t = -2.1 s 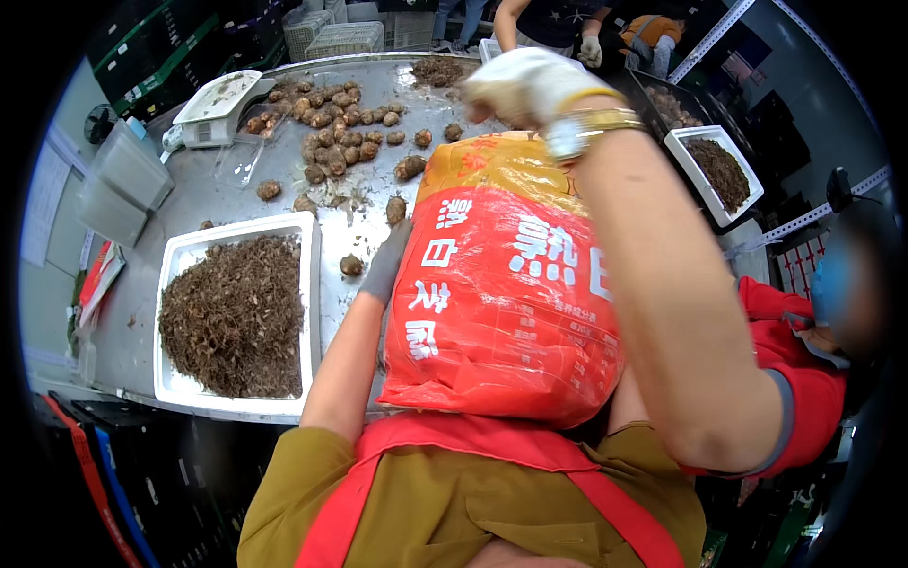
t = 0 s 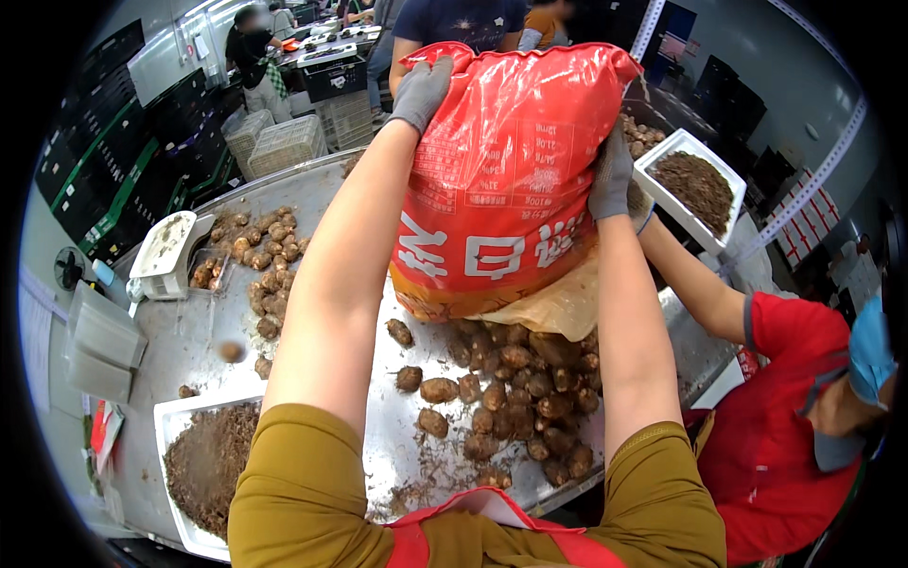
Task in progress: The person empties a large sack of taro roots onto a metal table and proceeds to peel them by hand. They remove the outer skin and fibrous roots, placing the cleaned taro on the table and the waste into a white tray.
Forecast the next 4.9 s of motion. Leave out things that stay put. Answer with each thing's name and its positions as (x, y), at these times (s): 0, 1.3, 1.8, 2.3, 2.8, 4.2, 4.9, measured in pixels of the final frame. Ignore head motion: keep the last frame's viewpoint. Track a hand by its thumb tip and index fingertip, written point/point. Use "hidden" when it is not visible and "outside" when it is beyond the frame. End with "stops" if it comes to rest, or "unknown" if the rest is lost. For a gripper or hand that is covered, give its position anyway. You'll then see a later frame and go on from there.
large red and orange sack: (504, 185) (469, 216) (464, 215) (454, 230) (473, 227) (434, 260) (448, 260)
left hand: (446, 63)/(429, 68) (354, 147)/(367, 146) (348, 124)/(362, 126) (356, 107)/(369, 108) (412, 89)/(417, 88) (353, 259)/(356, 255) (346, 223)/(347, 219)
right hand: (598, 134)/(606, 113) (599, 242)/(561, 239) (581, 237)/(550, 223) (577, 234)/(543, 223) (572, 236)/(536, 228) (579, 196)/(562, 176) (573, 169)/(551, 158)

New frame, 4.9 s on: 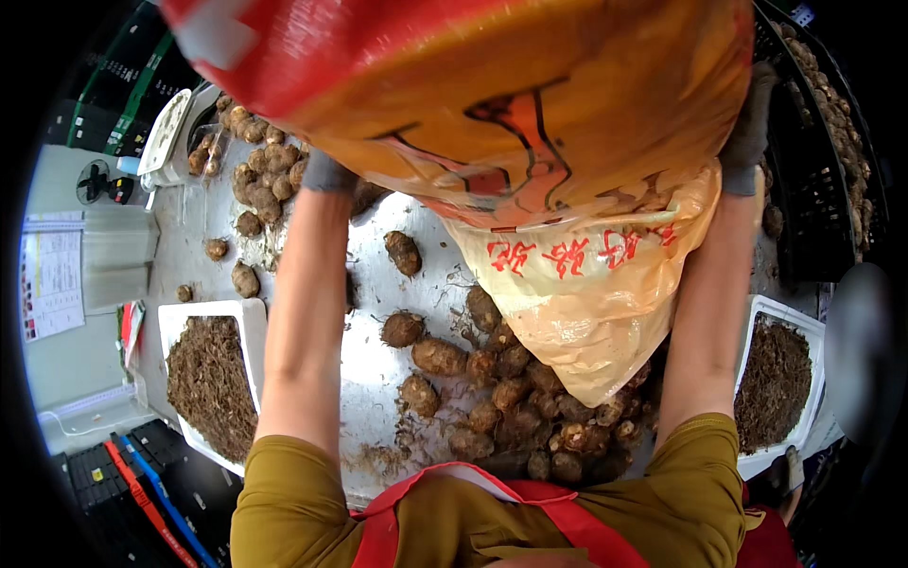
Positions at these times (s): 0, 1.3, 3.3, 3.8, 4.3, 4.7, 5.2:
large red and orange sack: (518, 142) (540, 91) (671, 58) (672, 97) hidden hidden hidden
left hand: (355, 67)/(369, 58) (344, 20)/outside unknown
right hand: (763, 83)/(731, 45) (460, 218)/(453, 182) outside outside (812, 87)/(791, 28) (576, 339)/(610, 303) (557, 347)/(592, 316)

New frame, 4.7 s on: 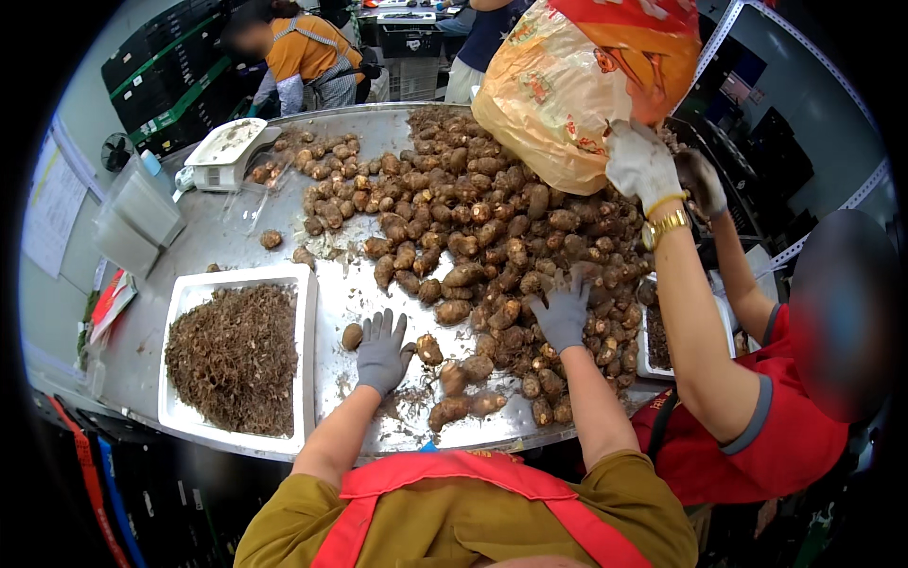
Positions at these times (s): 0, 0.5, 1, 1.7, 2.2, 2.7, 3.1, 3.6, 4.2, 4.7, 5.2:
heap of unpeeled taro roots: (518, 241) (518, 241) (518, 241) (518, 241) (518, 241) (518, 241) (502, 230) (507, 232) (493, 244) (501, 233) (515, 257)
left hand: (409, 344)/(397, 313) (416, 345)/(405, 314) (413, 345)/(402, 313) (413, 347)/(403, 314) (414, 347)/(404, 314) (419, 348)/(407, 318) (418, 355)/(406, 325) (396, 347)/(394, 323) (374, 240)/(353, 215) (392, 247)/(373, 223) (434, 323)/(412, 292)
right hand: (534, 297)/(548, 280) (524, 302)/(540, 289) (496, 344)/(519, 313) (497, 345)/(520, 312) (501, 345)/(520, 312) (463, 253)/(464, 242) (356, 189)/(358, 172) (383, 210)/(390, 201) (374, 167)/(387, 151) (371, 214)/(387, 206) (410, 281)/(418, 261)

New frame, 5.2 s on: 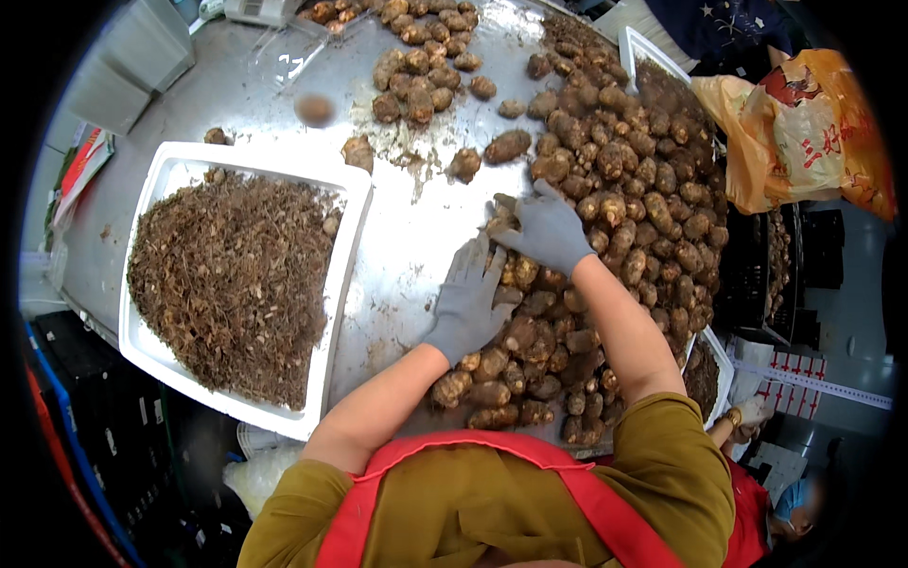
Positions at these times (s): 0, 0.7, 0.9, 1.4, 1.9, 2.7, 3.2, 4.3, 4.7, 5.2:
heap of unpeeled taro roots: (603, 241) (613, 215) (608, 219) (613, 268) stops
brown taro root: hidden hidden (504, 112) (493, 274) (498, 291) (458, 293) (394, 105) hidden hidden hidden
brown taro root: hidden hidden (517, 185) (517, 185) (517, 185) (517, 185) (521, 172) (495, 263) (483, 303) (459, 293)
left hand: (507, 300)/(494, 250) (508, 305)/(508, 257) (506, 302)/(505, 255) (484, 293)/(484, 234) (482, 322)/(489, 268) (450, 315)/(461, 252) (401, 119)/(398, 85) (476, 270)/(490, 222) (466, 272)/(492, 224) (463, 249)/(472, 253)
right hand: (497, 235)/(511, 207) (472, 99)/(481, 87) (495, 116)/(494, 97) (523, 252)/(513, 245) (514, 290)/(505, 302) (480, 248)/(489, 254) (510, 187)/(528, 178) (453, 354)/(464, 344) (497, 276)/(489, 263) (462, 301)/(456, 299)

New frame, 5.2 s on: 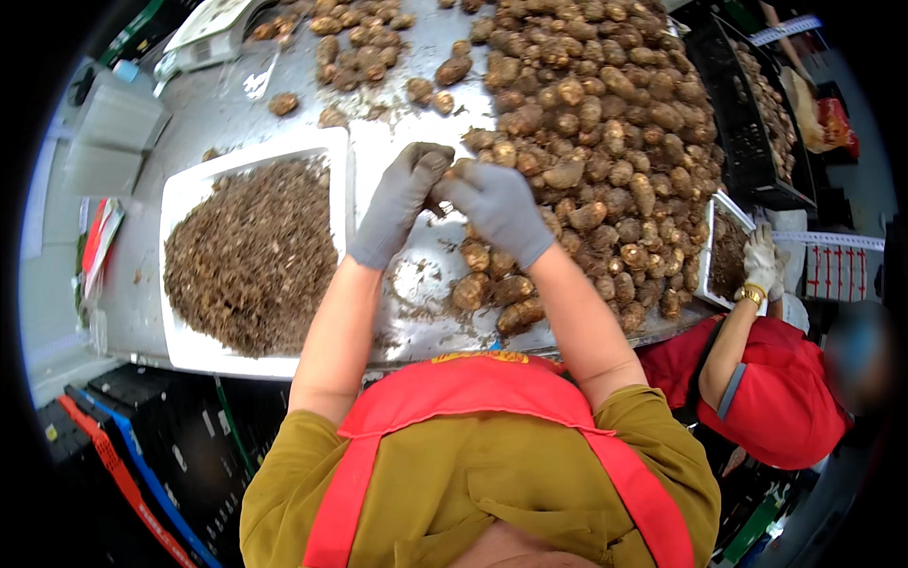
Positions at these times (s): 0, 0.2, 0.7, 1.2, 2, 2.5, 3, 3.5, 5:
brown taro root: (441, 189) (422, 181) (368, 125) (326, 85) (326, 85) (326, 85) (326, 85) (326, 85) hidden
brown taro root: hidden hidden (570, 97) (530, 140) (488, 190) (452, 173) (456, 193) (443, 174) hidden
brown taro root: hidden hidden hidden hidden hidden hidden hidden (620, 134) (511, 199)
left hand: (431, 150)/(446, 157) (416, 146)/(433, 156) (318, 51)/(311, 54) (515, 173)/(505, 118) (453, 154)/(498, 153) (437, 150)/(468, 152) (440, 156)/(463, 179) (443, 136)/(457, 162) (514, 213)/(510, 161)
right hand: (446, 195)/(441, 196) (421, 254)/(431, 249) (569, 104)/(579, 75) (559, 123)/(537, 118) (488, 183)/(489, 164) (501, 191)/(494, 183) (468, 158)/(461, 160) (608, 137)/(627, 134) (534, 161)/(498, 152)

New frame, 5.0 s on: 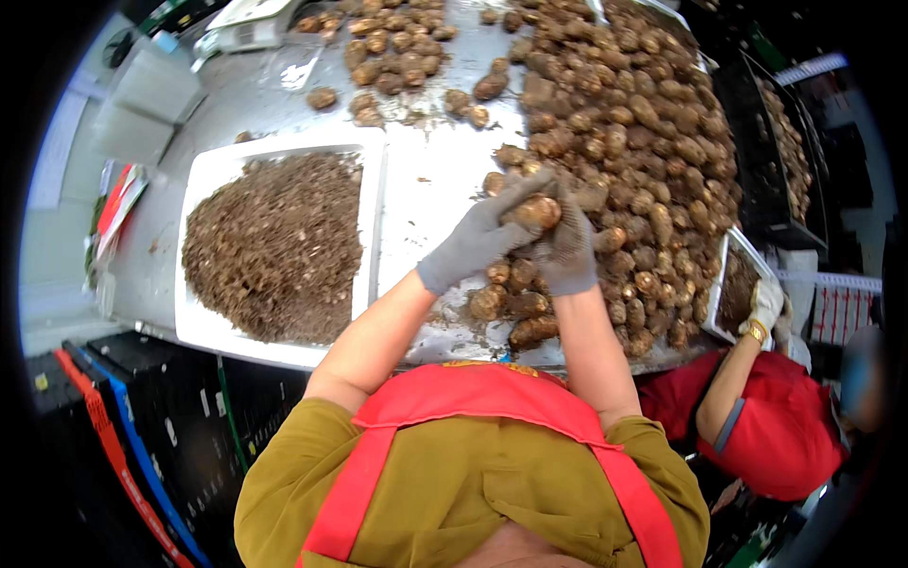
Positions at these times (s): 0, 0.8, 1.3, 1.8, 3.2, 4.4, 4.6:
brown taro root: (535, 214) (375, 65) (340, 95) stops
brown taro root: hidden (620, 135) (599, 158) (542, 196) (495, 177) (444, 170) (448, 170)
left hand: (537, 227)/(537, 177) (386, 42)/(375, 33) (546, 157)/(538, 155) (525, 160)/(538, 159) (469, 152)/(487, 158) (446, 145)/(454, 151) (449, 149)/(459, 151)
right hand: (559, 180)/(526, 168) (608, 139)/(630, 131) (632, 170)/(608, 143) (570, 192)/(534, 182) (521, 141)/(507, 142) (499, 102)/(503, 80) (495, 99)/(494, 77)

